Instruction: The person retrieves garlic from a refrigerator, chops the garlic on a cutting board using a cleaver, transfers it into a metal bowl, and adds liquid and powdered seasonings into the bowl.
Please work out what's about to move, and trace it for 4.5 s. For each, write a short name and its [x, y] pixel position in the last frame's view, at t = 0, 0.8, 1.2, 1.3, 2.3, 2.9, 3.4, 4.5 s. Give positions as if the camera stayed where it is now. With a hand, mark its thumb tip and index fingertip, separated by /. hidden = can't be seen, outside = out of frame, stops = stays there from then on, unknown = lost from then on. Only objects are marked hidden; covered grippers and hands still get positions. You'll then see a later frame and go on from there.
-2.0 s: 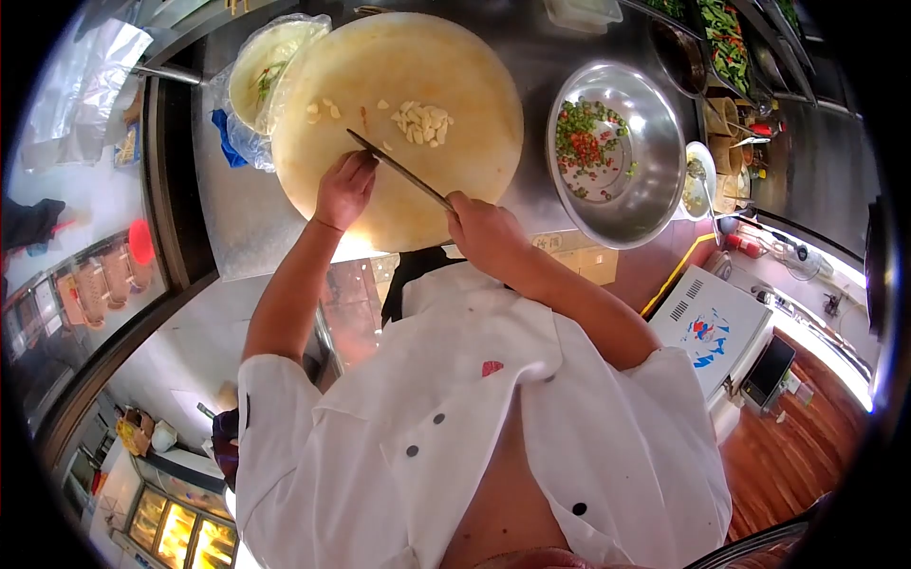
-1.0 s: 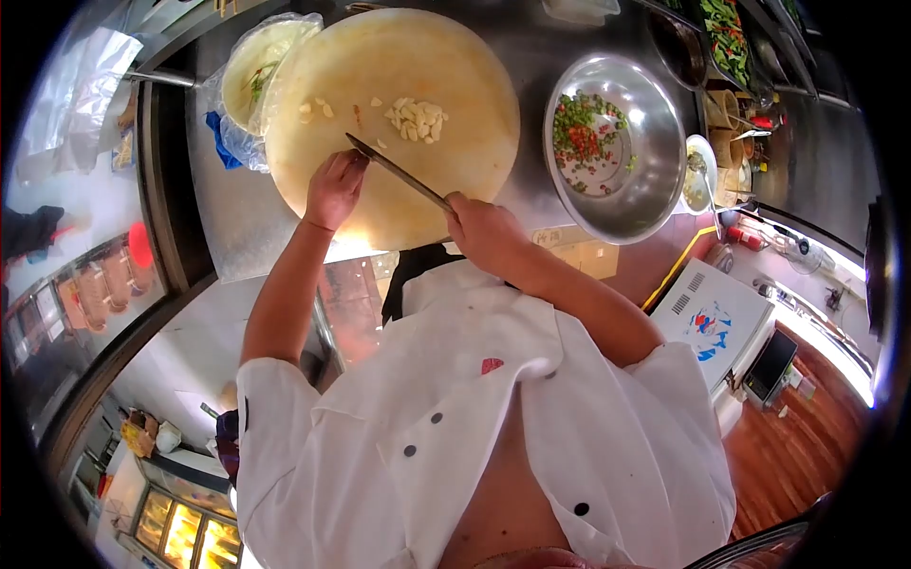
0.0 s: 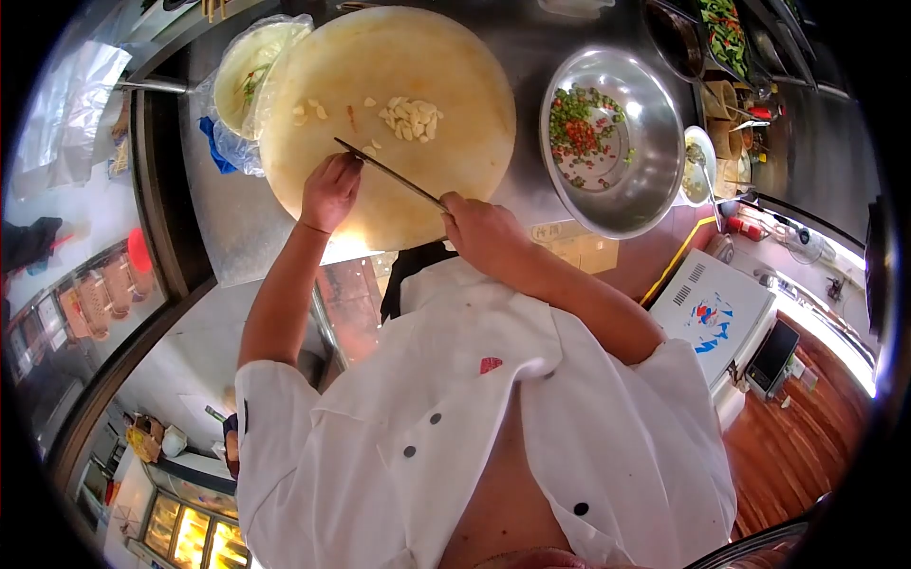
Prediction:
cleaver with wooden handle: [390, 172] [397, 174] [424, 151] [426, 148] [404, 162] [411, 160] [430, 149] [421, 167]
peeled garlic clove: [320, 112] [317, 113] [337, 137] [351, 145] [363, 146] [348, 155] [368, 137] [345, 153]
left hand: [354, 169]/[362, 160] [319, 130]/[324, 115] [339, 150]/[343, 142] [352, 160]/[354, 152] [363, 158]/[367, 149] [350, 161]/[348, 156] [367, 145]/[363, 142] [353, 157]/[346, 154]
right hand: [448, 218]/[453, 208] [454, 215]/[458, 207] [464, 195]/[473, 191] [468, 191]/[476, 187] [455, 208]/[460, 200] [466, 208]/[469, 199] [481, 205]/[481, 186] [467, 214]/[472, 204]

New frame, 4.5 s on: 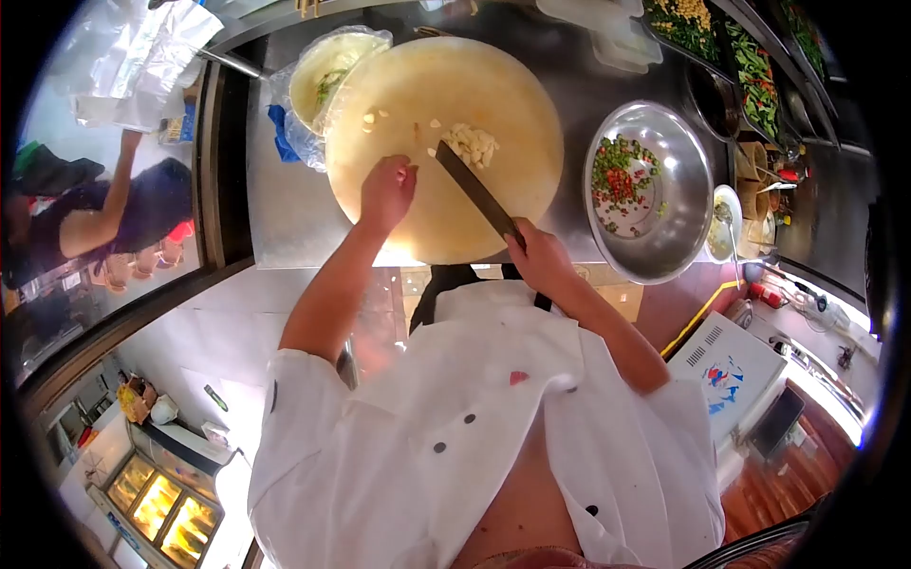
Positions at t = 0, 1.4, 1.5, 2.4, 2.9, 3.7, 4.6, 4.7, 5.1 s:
cleaver with wooden handle: [475, 189] [438, 185] [435, 184] [453, 195] [460, 185] [439, 183] [444, 204] [440, 204] [482, 174]
peeled garlic clove: [367, 128] [367, 128] [367, 128] [369, 130] [422, 175] [422, 172] hidden hidden hidden
peeled garlic clove: [369, 118] [369, 118] [369, 118] [369, 118] [369, 118] [369, 118] [370, 115] [369, 114] [415, 160]
left hand: [414, 170]/[408, 166] [413, 184]/[420, 175] [411, 183]/[420, 173] [373, 145]/[378, 133] [419, 187]/[425, 179] [416, 185]/[424, 176] [373, 127]/[377, 113] [371, 122]/[374, 109] [414, 170]/[414, 162]
right hand: [510, 238]/[515, 231] [481, 232]/[485, 223] [479, 230]/[482, 223] [488, 238]/[495, 232] [499, 230]/[504, 225] [482, 231]/[487, 226] [487, 247]/[493, 241] [480, 246]/[486, 240] [511, 222]/[519, 222]

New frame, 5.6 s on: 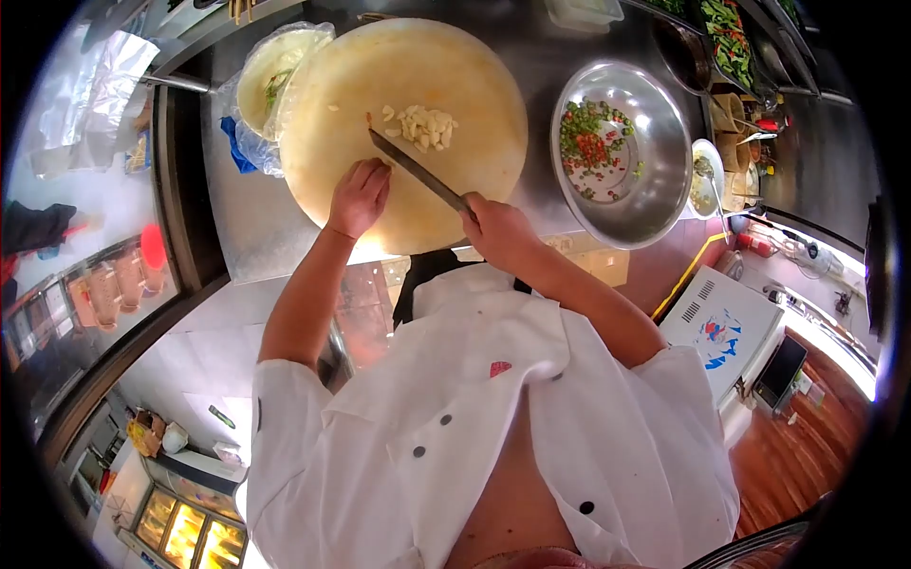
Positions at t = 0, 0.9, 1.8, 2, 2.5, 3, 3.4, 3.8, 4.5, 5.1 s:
peeled garlic clove: [333, 108] [333, 108] [333, 108] [333, 108] [335, 116] [392, 162] [396, 158] [396, 159] [401, 155] [404, 156]
left hand: [385, 176]/[390, 168] [385, 178]/[388, 168] [384, 176]/[389, 168] [384, 174]/[390, 168] [342, 131]/[346, 120] [389, 173]/[395, 164] [390, 171]/[397, 163] [390, 172]/[397, 162] [396, 169]/[401, 159] [400, 171]/[406, 160]
right hand: [465, 215]/[471, 210] [453, 214]/[461, 212] [451, 210]/[459, 206] [469, 205]/[476, 204] [468, 215]/[474, 213] [477, 203]/[484, 201] [477, 213]/[482, 208] [472, 212]/[479, 208] [480, 212]/[485, 207] [482, 210]/[488, 203]

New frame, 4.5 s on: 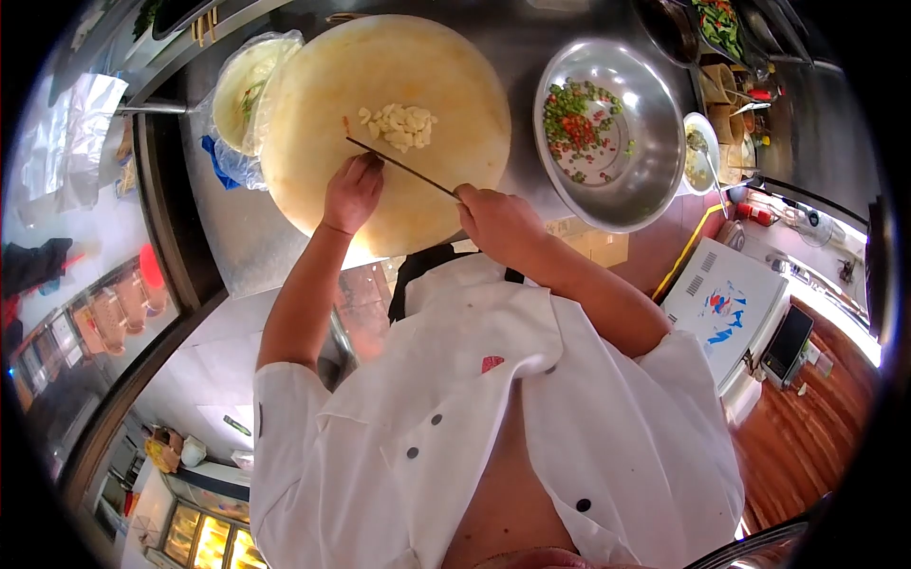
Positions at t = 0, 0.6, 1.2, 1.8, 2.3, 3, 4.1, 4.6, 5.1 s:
cleaver with wooden handle: [403, 168] [405, 167] [406, 163] [394, 159] [397, 158] [395, 161] [459, 183] [489, 147] [434, 139]
left hand: [377, 172]/[381, 161] [381, 173]/[386, 162] [379, 168]/[385, 161] [375, 169]/[382, 161] [375, 168]/[383, 160] [375, 169]/[383, 161] [396, 189]/[390, 136] [421, 135]/[398, 104] [423, 125]/[402, 101]
right hand: [464, 210]/[470, 204] [467, 208]/[473, 200] [467, 205]/[473, 200] [449, 201]/[453, 197] [449, 200]/[456, 196] [444, 204]/[452, 200] [504, 233]/[511, 200] [515, 190]/[513, 206] [451, 182]/[452, 194]

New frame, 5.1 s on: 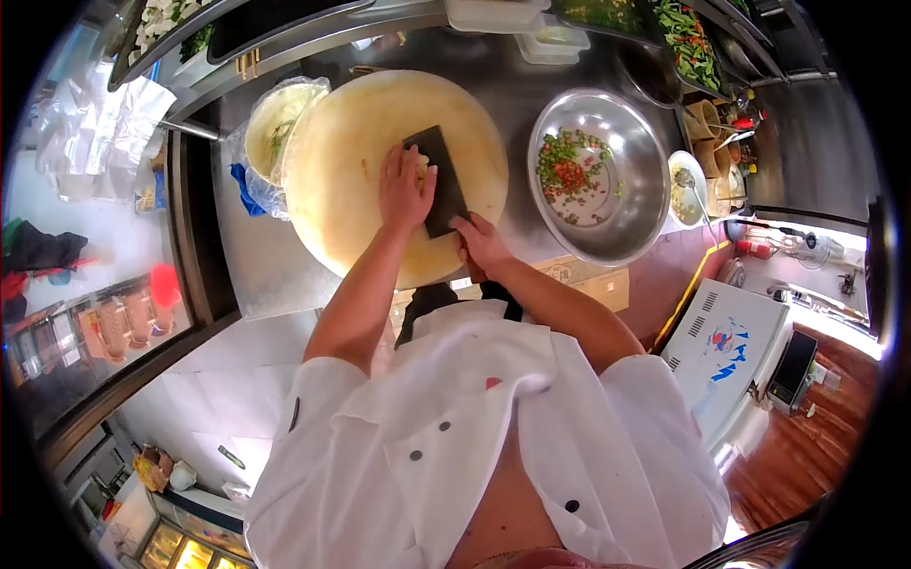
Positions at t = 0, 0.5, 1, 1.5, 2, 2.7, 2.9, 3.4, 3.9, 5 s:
cleaver with wooden handle: [440, 182] [477, 202] [677, 219] [671, 207] [450, 226] [422, 139] [422, 139] [422, 139] [422, 139] hidden
large metal bowl with chopped chilies: [599, 176] [599, 176] [599, 176] [599, 176] [599, 176] [599, 176] [599, 176] [573, 167] [577, 209] [266, 489]
pile of sliced garlic: [420, 168] [441, 180] [583, 168] [583, 168] [583, 168] [583, 168] [583, 168] [583, 168] [592, 201] [265, 495]
left hand: [431, 169]/[413, 147] [472, 165]/[461, 151] [600, 148]/[591, 149] [554, 133]/[572, 141] [373, 306]/[391, 318] [501, 159]/[499, 173] [637, 141]/[625, 144] [571, 240]/[549, 237] [554, 316]/[553, 313] [299, 510]/[294, 502]
right hand: [455, 220]/[455, 231] [496, 240]/[495, 255] [671, 260]/[665, 269] [673, 253]/[668, 261] [499, 261]/[490, 241] [563, 199]/[559, 183] [603, 300]/[603, 286] [639, 342]/[636, 338] [628, 364]/[628, 361] [266, 432]/[265, 421]

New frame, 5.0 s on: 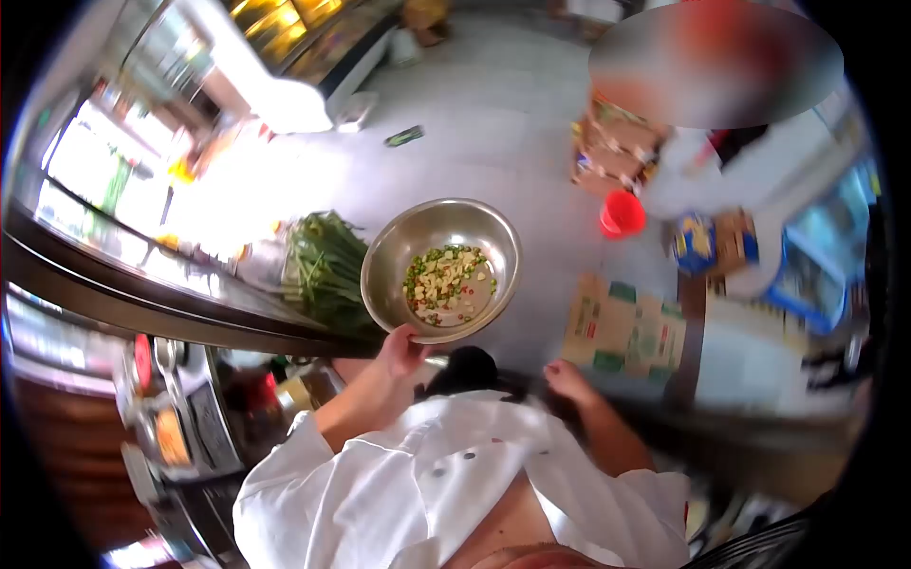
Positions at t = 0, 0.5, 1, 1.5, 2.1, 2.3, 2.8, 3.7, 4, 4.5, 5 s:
large metal bowl with chopped chilies: [441, 270] [388, 173] [330, 155] [298, 171] [340, 203] [360, 208] [370, 245] [357, 256] stops
pile of sliced garlic: [447, 276] [393, 174] [332, 154] [300, 171] [344, 208] [363, 215] [370, 253] [348, 264] stops
left hand: [417, 328]/[430, 326] [387, 197]/[396, 195] [340, 159]/[344, 159] [311, 159]/[314, 164] [353, 179]/[356, 183] [375, 190]/[378, 193] [383, 230]/[390, 235] [372, 244]/[374, 246] stops
right hand: [542, 370]/[548, 372] [520, 233]/[533, 236] [431, 108]/[440, 115] [352, 85]/[357, 87] [326, 100]/[333, 101] [329, 153]/[331, 154] [322, 253]/[321, 255] [324, 270]/[322, 273] [321, 264]/[320, 267] [322, 273]/[321, 278] [326, 261]/[324, 268]

